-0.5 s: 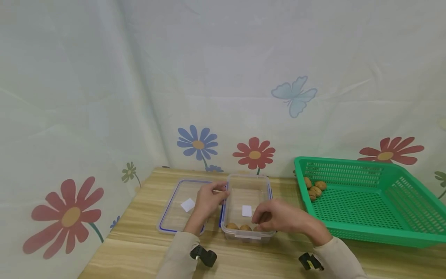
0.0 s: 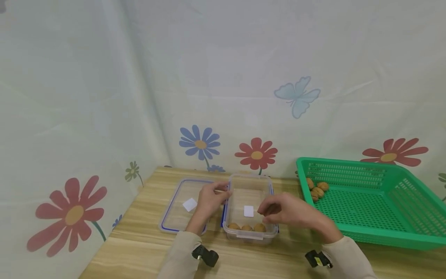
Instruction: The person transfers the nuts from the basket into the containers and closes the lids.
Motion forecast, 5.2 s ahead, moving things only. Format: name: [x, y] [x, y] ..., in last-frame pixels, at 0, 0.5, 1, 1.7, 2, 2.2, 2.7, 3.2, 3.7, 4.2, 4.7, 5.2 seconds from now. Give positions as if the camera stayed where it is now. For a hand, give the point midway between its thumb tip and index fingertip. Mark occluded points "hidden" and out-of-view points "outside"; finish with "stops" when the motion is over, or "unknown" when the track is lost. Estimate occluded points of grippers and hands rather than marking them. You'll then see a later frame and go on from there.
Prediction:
right hand: [255, 216] [264, 202] [281, 182] [302, 162] [307, 161] [309, 161] [313, 164] [316, 170] [315, 176] [313, 180] [314, 183] [315, 184]

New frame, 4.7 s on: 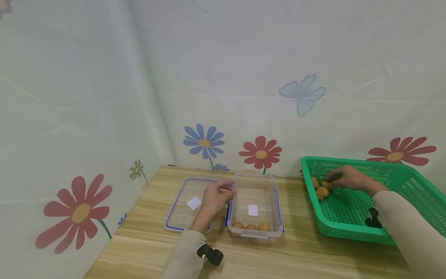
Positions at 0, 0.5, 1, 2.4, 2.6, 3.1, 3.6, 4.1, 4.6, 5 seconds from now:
brown walnut: [327, 185] [327, 185] [330, 188] [322, 153] [317, 151] [311, 154] [296, 162] [277, 170] [268, 175] [258, 183]
right hand: [319, 182] [319, 183] [320, 185] [316, 151] [313, 149] [308, 152] [294, 160] [275, 167] [266, 173] [255, 181]

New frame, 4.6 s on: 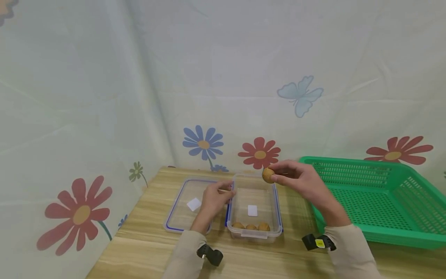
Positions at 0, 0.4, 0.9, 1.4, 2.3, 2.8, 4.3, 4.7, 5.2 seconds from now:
brown walnut: [268, 175] [258, 183] [247, 195] [241, 205] [238, 213] [238, 216] stops
right hand: [266, 174] [256, 181] [243, 192] [236, 202] [232, 210] [232, 213] [247, 193] [267, 179] [287, 164]

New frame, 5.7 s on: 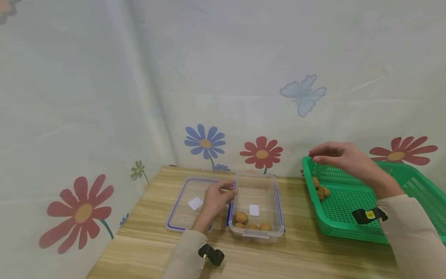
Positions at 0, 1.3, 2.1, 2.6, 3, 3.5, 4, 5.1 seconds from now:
brown walnut: [324, 191] [324, 191] [324, 191] [323, 191] [324, 192] [324, 182] [322, 169] [307, 167]
right hand: [305, 156] [317, 172] [316, 184] [316, 188] [317, 188] [315, 179] [314, 167] [301, 166]

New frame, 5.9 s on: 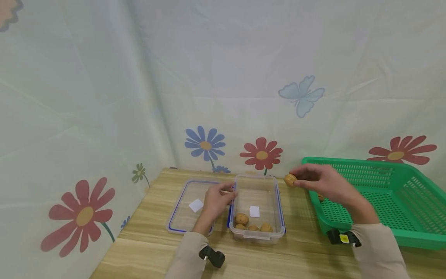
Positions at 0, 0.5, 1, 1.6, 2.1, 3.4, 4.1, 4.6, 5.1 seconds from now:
brown walnut: [291, 180] [280, 187] [269, 196] [258, 207] [254, 214] [254, 219] stops
right hand: [285, 178] [275, 185] [264, 194] [253, 204] [248, 210] [248, 215] [249, 210] [256, 196] [281, 176]

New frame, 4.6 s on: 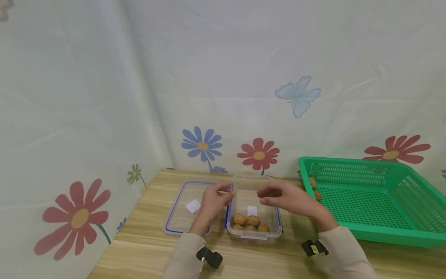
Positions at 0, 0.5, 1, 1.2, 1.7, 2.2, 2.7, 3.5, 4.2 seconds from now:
right hand: [254, 197] [278, 176] [303, 159] [309, 155] [311, 156] [311, 160] [311, 166] [307, 177] [305, 180]

